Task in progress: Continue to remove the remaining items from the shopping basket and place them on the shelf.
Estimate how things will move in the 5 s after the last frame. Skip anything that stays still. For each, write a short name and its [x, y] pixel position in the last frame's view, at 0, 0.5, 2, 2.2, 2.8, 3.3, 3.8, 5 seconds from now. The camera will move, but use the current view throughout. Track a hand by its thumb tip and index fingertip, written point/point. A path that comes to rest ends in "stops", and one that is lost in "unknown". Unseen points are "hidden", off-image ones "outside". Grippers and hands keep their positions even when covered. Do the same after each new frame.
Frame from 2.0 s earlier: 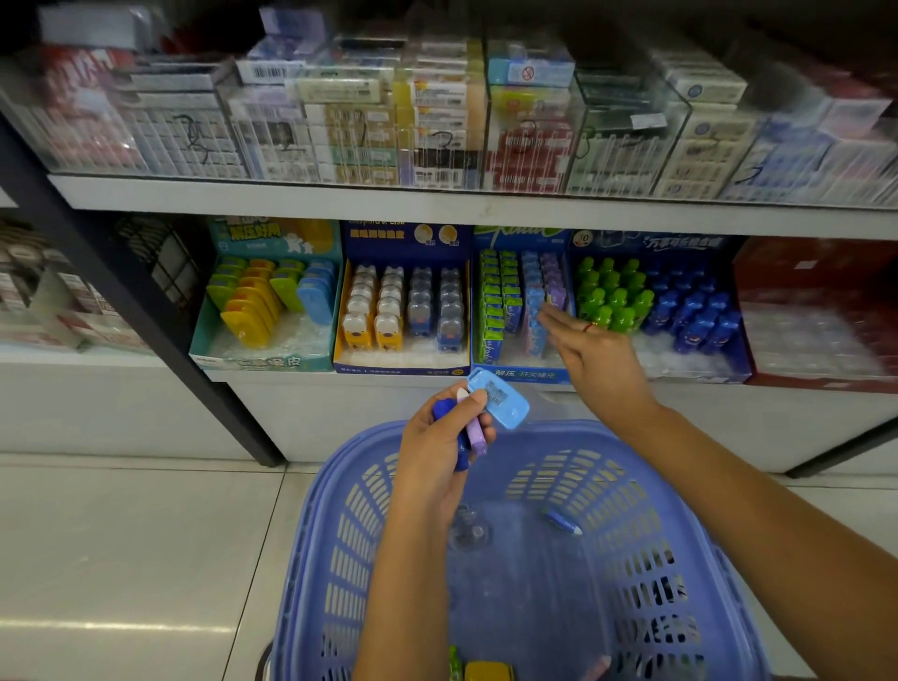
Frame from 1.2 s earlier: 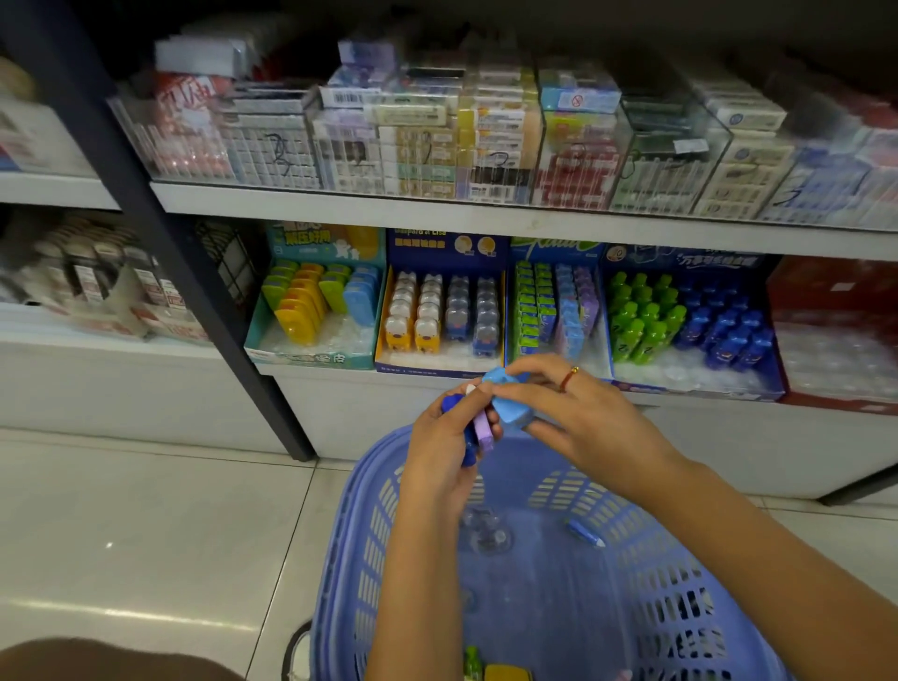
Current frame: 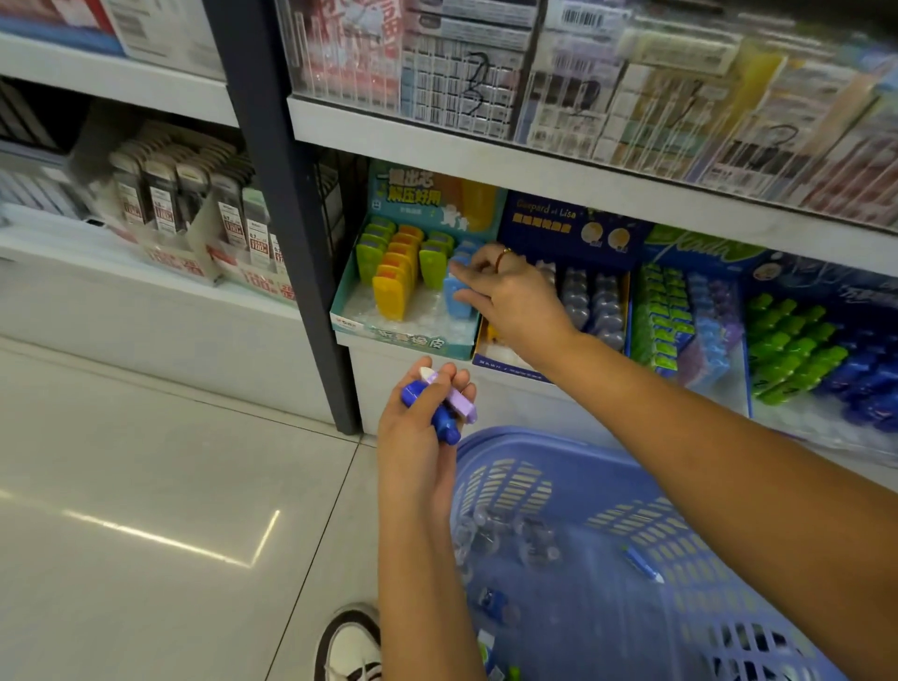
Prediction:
purple and yellow eraser: [455, 399] [457, 396] [741, 347] stops
dark blue bottle-shaped eraser: [432, 413] [437, 411] [651, 468] [640, 459] [677, 445] [798, 426] [863, 399] [850, 398]
left hand: [449, 372]/[436, 355] [445, 371]/[445, 355] [648, 411]/[690, 435] [639, 413]/[679, 427] [682, 418]/[694, 402] [792, 427]/[813, 407] [857, 436]/[838, 395] [580, 627]/[583, 605]
right hand: [458, 291]/[457, 273] [484, 288]/[454, 246] [752, 341]/[748, 326] [742, 343]/[737, 326] [762, 372]/[765, 365] [841, 457]/[824, 441] outside [683, 679]/[667, 654]

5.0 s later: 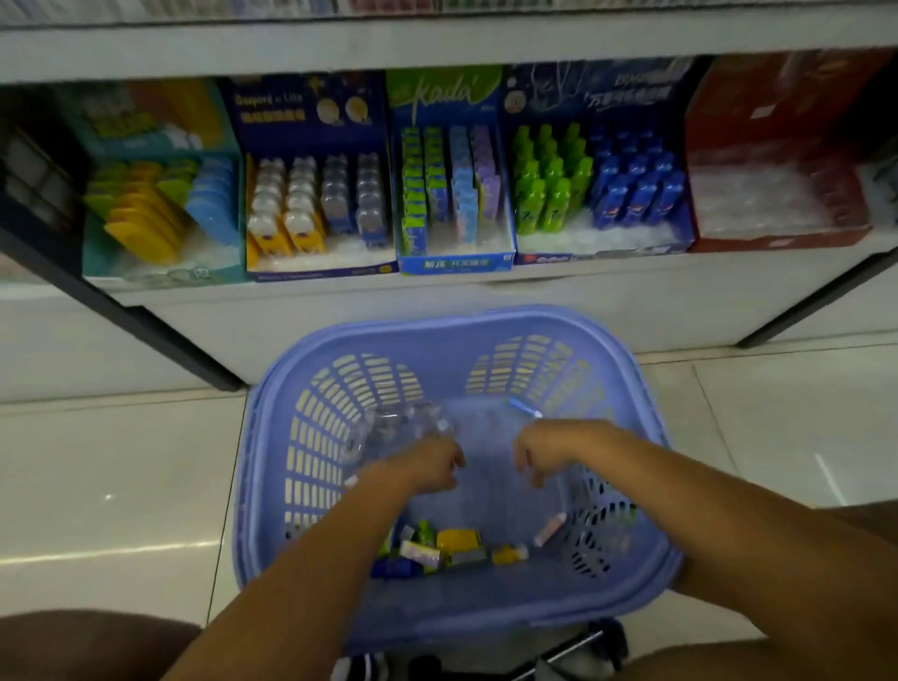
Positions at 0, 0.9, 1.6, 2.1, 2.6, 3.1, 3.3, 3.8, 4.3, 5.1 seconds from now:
pink and light blue eraser: [550, 529] [520, 529] [498, 534] [465, 352] [502, 203] [468, 219] [470, 227] [467, 237] [470, 235] [475, 233]
yellow eraser with white dog head: [509, 555] [509, 555] [488, 472] [466, 391] [414, 294] [410, 287] [412, 288] [394, 269] [331, 222] [307, 247]
yellow flat eraser case: [457, 539] [457, 539] [437, 470] [428, 395] [376, 315] [373, 311] [374, 310] [361, 299] [292, 296] [267, 292]
left hand: [452, 476]/[460, 459] [464, 531]/[461, 513] [471, 448]/[453, 458] [462, 377]/[474, 385] [414, 300]/[421, 292] [408, 289]/[413, 280] [409, 291]/[414, 281] [392, 272]/[394, 256] [293, 247]/[317, 262] [249, 279]/[255, 268]
right hand: [530, 484]/[525, 471] [523, 531]/[529, 528] [509, 552]/[525, 543] [456, 378]/[476, 356] [514, 194]/[494, 188] [476, 219]/[470, 200] [476, 228]/[469, 206] [466, 222]/[471, 217] [328, 210]/[335, 190] [285, 240]/[296, 231]

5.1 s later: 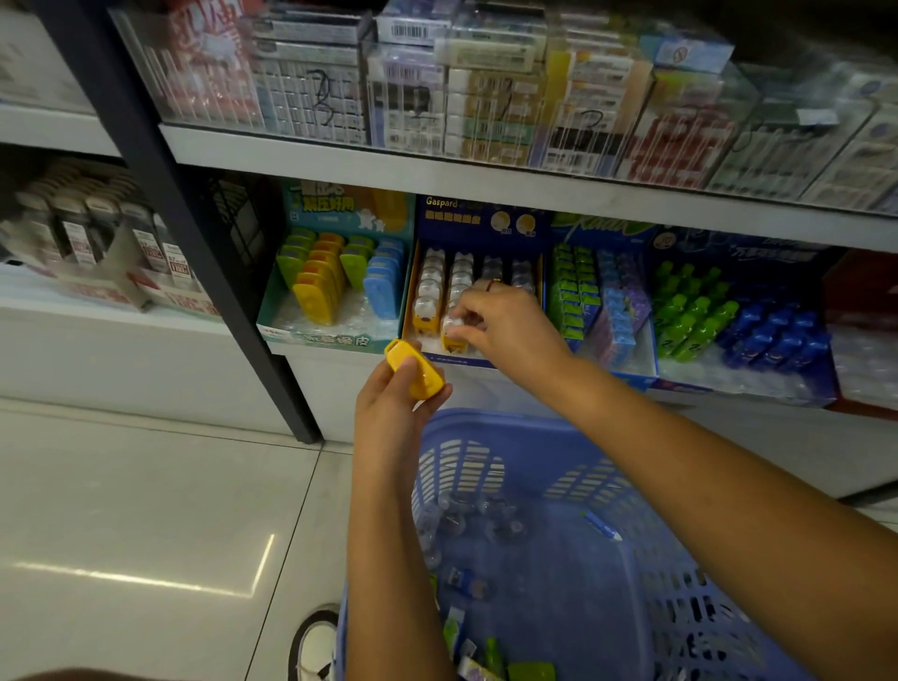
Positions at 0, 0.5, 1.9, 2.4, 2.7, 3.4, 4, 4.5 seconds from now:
yellow flat eraser case: [415, 369] [379, 341] [308, 310] stops
green flat eraser case: [532, 673] [532, 673] [532, 673] [532, 673] hidden hidden hidden [491, 423]
purple and yellow eraser: [477, 671] [477, 671] [477, 671] [477, 671] [477, 671] [480, 591] [483, 517] [447, 415]
green bottle-shaped eraser: [494, 656] [494, 656] [494, 656] [494, 656] [494, 656] hidden hidden [475, 470]
left hand: [410, 357]/[421, 349] [379, 337]/[385, 323] [330, 360]/[289, 320] [463, 575]/[452, 562] [455, 617]/[441, 601] [470, 558]/[464, 580] [509, 516]/[475, 558] [462, 402]/[470, 447]
right hand: [447, 326]/[455, 318] [398, 354]/[399, 322] [301, 293]/[309, 293] [509, 650]/[492, 646] [467, 680]/[499, 621] [474, 660]/[474, 634] [472, 551]/[468, 522] [462, 446]/[453, 409]

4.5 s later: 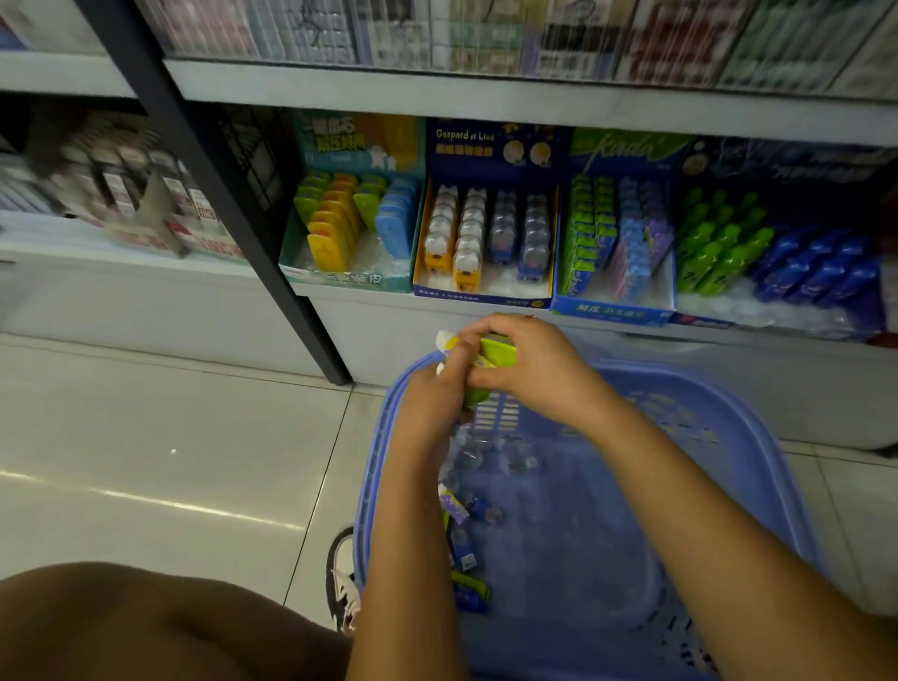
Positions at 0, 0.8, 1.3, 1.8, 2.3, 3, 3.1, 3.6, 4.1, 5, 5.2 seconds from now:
green flat eraser case: [495, 352] [359, 202] [365, 217] stops
purple and yellow eraser: [452, 344] [301, 306] [310, 305] [319, 300] [328, 307] [562, 267] [607, 247] [675, 246] [663, 255] hidden hidden
green bottle-shaped eraser: [476, 393] [312, 330] [314, 327] [326, 324] [345, 337] [456, 318] [469, 318] [571, 323] [582, 319] [605, 312] [613, 283]
green and blue eraser: hidden hidden hidden hidden [351, 376] [445, 370] [454, 367] [542, 375] [550, 373] [546, 322] [545, 330]
left hand: [468, 334]/[476, 377] [304, 285]/[334, 313] [316, 283]/[339, 316] [319, 280]/[350, 303] [332, 284]/[374, 309] [456, 303]/[476, 313] [466, 304]/[489, 315] [561, 311]/[585, 326] [576, 309]/[587, 331] [612, 320]/[587, 304] [604, 312]/[592, 321]
right hand: [467, 374]/[460, 340] [359, 197]/[354, 168] [366, 202]/[370, 192] [357, 205]/[370, 166] [338, 269]/[336, 255] [576, 251]/[572, 235] [621, 229]/[618, 213] [680, 238]/[680, 223] [668, 248]/[662, 237] [574, 302]/[584, 289] [625, 277]/[609, 256]

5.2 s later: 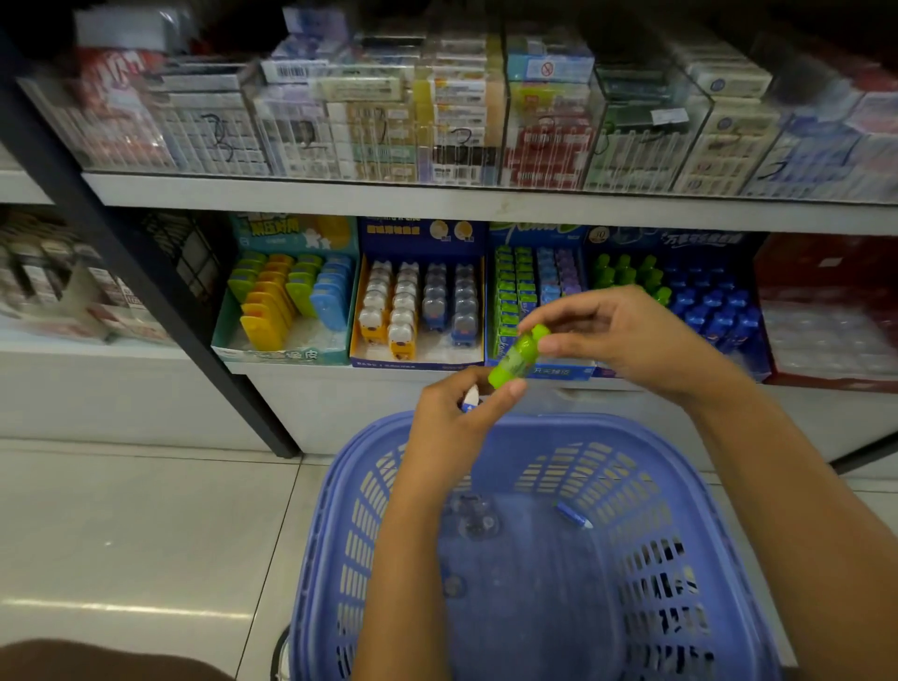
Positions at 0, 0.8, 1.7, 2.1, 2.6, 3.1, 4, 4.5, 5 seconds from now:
green bottle-shaped eraser: [518, 358] [544, 303] [650, 306] [662, 323] stops
green and blue eraser: [470, 400] hidden [470, 400] [519, 406] [543, 391] [491, 360] [527, 318] stops
left hand: [522, 379]/[516, 386] [455, 358]/[490, 378] [466, 370]/[505, 376] [518, 386]/[549, 378] [556, 393]/[555, 371] [501, 363]/[498, 348] [529, 372]/[511, 314] [524, 370]/[512, 316] [434, 569]/[439, 545]
right hand: [533, 349]/[517, 331] [542, 297]/[544, 277] [657, 303]/[654, 283] [669, 322]/[663, 297] [663, 318]/[669, 293] [518, 371]/[510, 377] [527, 314]/[527, 301] [523, 306]/[536, 302] [556, 525]/[557, 501]

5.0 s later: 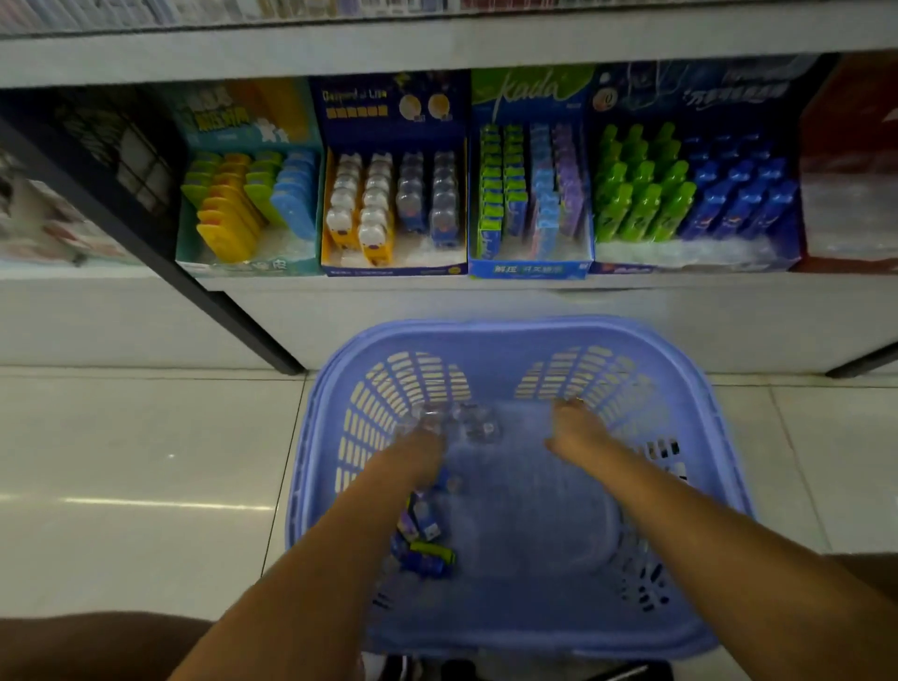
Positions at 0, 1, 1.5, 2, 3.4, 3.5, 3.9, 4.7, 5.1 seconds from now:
green and blue eraser: [559, 421] [538, 430] [498, 453] [486, 458] [514, 229] [513, 230] [499, 212] hidden hidden
blue eraser with gray dog head: [449, 482] [462, 468] [467, 463] hidden [431, 295] [432, 290] [452, 264] [409, 214] [404, 220]
purple and yellow eraser: hidden hidden hidden hidden [435, 338] [437, 336] [437, 288] [349, 306] [353, 304]
left hand: [431, 470]/[438, 449] [459, 473]/[459, 453] [449, 455]/[452, 462] [470, 450]/[476, 451] [421, 271]/[461, 273] [420, 274]/[463, 267] [459, 265]/[466, 264] [330, 278]/[353, 262] [337, 274]/[366, 262]
right hand: [553, 428]/[556, 407] [528, 432]/[529, 427] [492, 451]/[500, 451] [477, 454]/[472, 454] [517, 213]/[524, 203] [516, 209]/[528, 214] [455, 229]/[474, 257] [406, 206]/[396, 186] [398, 214]/[391, 189]

